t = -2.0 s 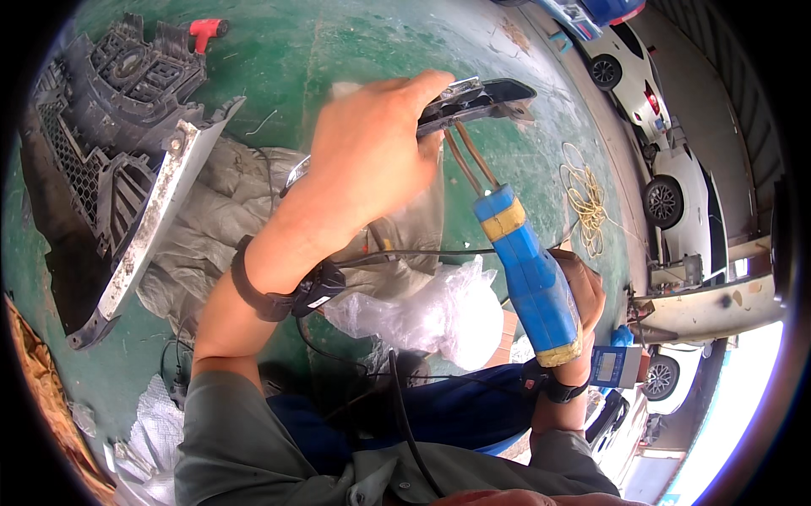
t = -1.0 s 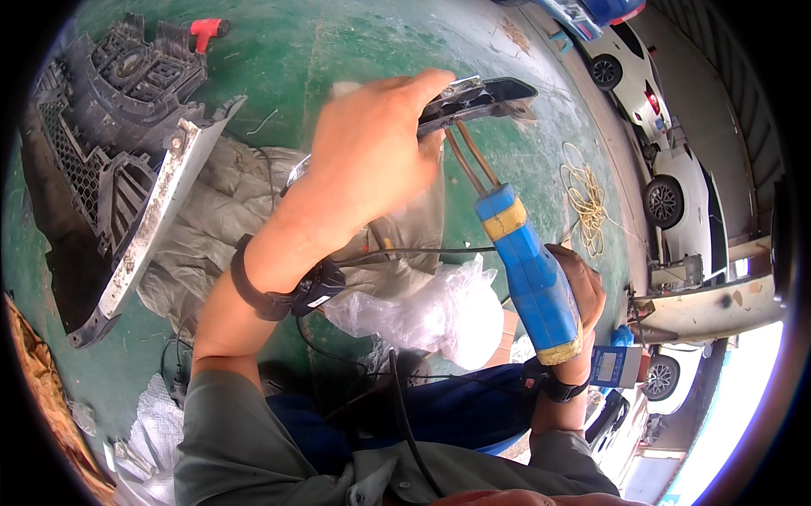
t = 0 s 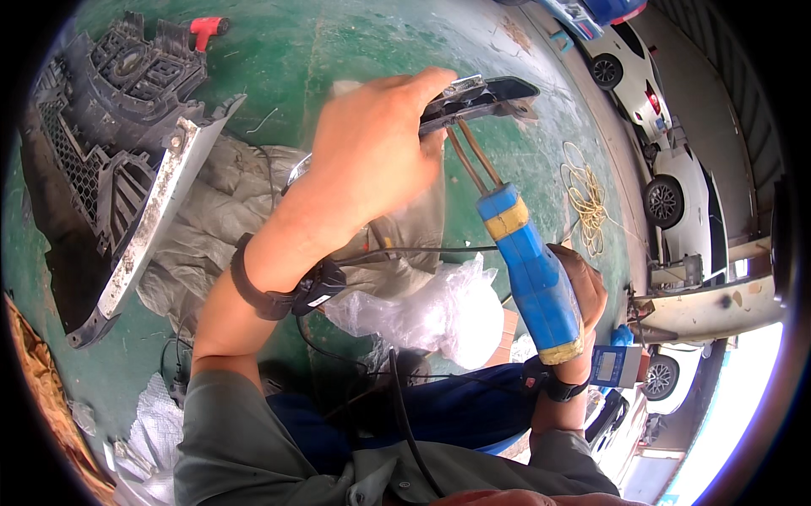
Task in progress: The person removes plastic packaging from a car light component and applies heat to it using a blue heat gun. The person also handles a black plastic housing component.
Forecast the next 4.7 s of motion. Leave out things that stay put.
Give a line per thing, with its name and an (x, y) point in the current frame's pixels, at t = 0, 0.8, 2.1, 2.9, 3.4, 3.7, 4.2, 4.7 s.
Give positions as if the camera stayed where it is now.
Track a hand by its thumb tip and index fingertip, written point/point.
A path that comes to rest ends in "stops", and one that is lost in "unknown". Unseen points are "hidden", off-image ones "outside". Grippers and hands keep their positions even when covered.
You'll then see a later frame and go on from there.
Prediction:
blue plastic welding heat gun: (535, 268) (533, 272) (554, 268) (533, 271) (524, 261) stops
left hand: (435, 127)/(452, 83) (427, 126)/(443, 87) (431, 125)/(448, 103) (436, 126)/(452, 109) (434, 128)/(451, 118) (436, 127)/(455, 115) (443, 124)/(459, 104) (453, 138)/(464, 119)
right hand: (530, 277)/(545, 254) (529, 279)/(545, 261) (540, 287)/(558, 253) (532, 274)/(548, 257) (526, 264)/(537, 244) (527, 258)/(535, 241) stops

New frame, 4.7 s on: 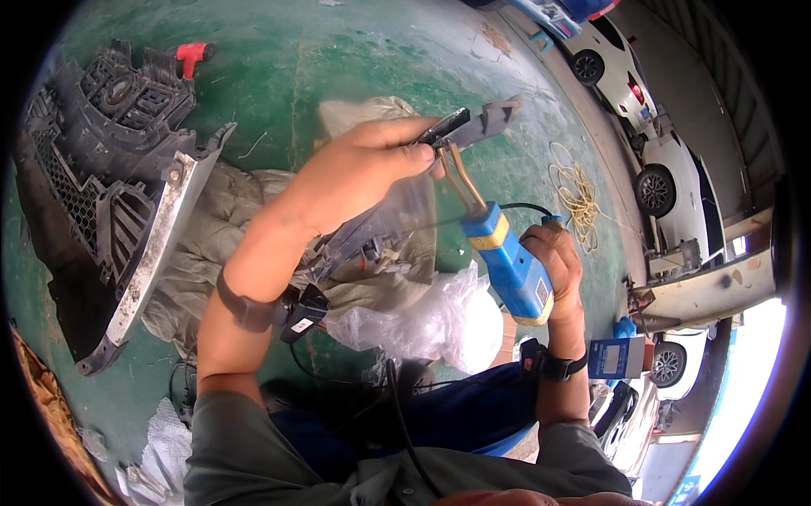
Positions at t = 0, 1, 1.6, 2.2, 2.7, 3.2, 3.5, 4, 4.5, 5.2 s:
black plastic car light housing: (440, 134) (431, 132) (492, 168) (514, 219) (499, 214) (495, 224) (492, 228) (481, 234) (480, 240) (487, 246)
blue plastic welding heat gun: (513, 264) (416, 297) (459, 292) stops
left hand: (432, 157)/(443, 136) (448, 154)/(448, 100) (499, 216)/(486, 120) (520, 253)/(515, 188) (504, 226)/(508, 194) (497, 218)/(509, 190) (492, 214)/(503, 190) (494, 200)/(499, 196) (502, 210)/(504, 200) (510, 222)/(512, 205)
right hand: (517, 260)/(524, 245) (437, 302)/(431, 289) (543, 210)/(520, 178) (540, 222)/(528, 215) (541, 218)/(513, 215) (528, 226)/(479, 219) (525, 226)/(474, 222) (511, 225)/(461, 227) (507, 232)/(456, 236) (509, 246)/(462, 245)

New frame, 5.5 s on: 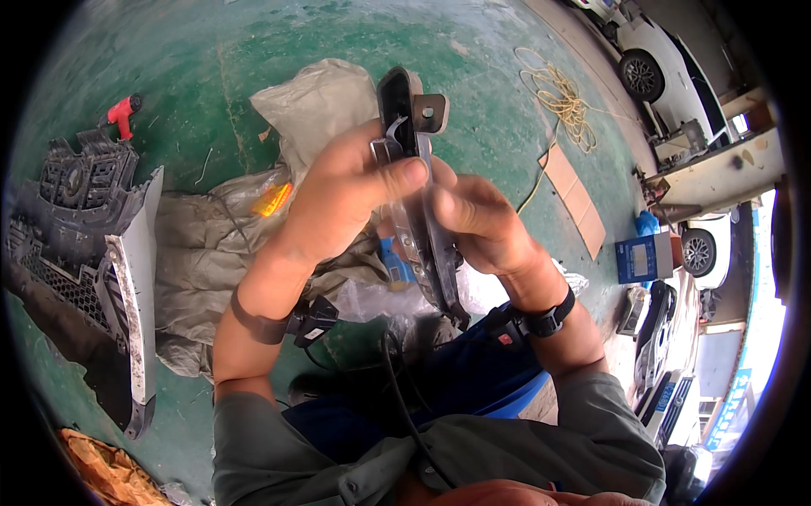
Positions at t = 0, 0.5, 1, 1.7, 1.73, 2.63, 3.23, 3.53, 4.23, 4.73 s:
black plastic car light housing: (417, 201) (416, 194) (420, 194) (423, 196) (423, 197) (410, 190) (423, 174) (417, 169) (420, 166) (424, 172)
left hand: (427, 164)/(434, 152) (423, 155)/(434, 127) (423, 147)/(440, 142) (430, 153)/(443, 142) (429, 153)/(443, 142) (405, 139)/(427, 132) (396, 141)/(421, 116) (405, 131)/(428, 114) (398, 121)/(424, 110) (413, 133)/(433, 119)
right hand: (435, 196)/(394, 210) (442, 188)/(407, 191) (444, 177)/(428, 191) (455, 170)/(431, 203) (455, 171)/(432, 205) (421, 197)/(405, 166) (402, 202)/(433, 173) (453, 153)/(446, 164) (466, 140)/(430, 129) (456, 158)/(431, 145)

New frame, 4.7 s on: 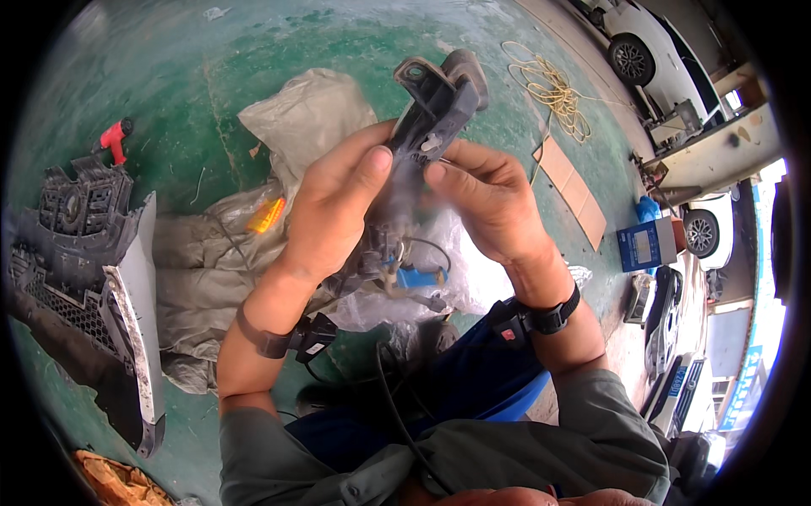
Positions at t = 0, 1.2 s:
black plastic car light housing: (404, 183) (421, 189)
left hand: (388, 146)/(412, 127) (414, 158)/(428, 121)
right hand: (436, 167)/(411, 155) (441, 172)/(452, 133)

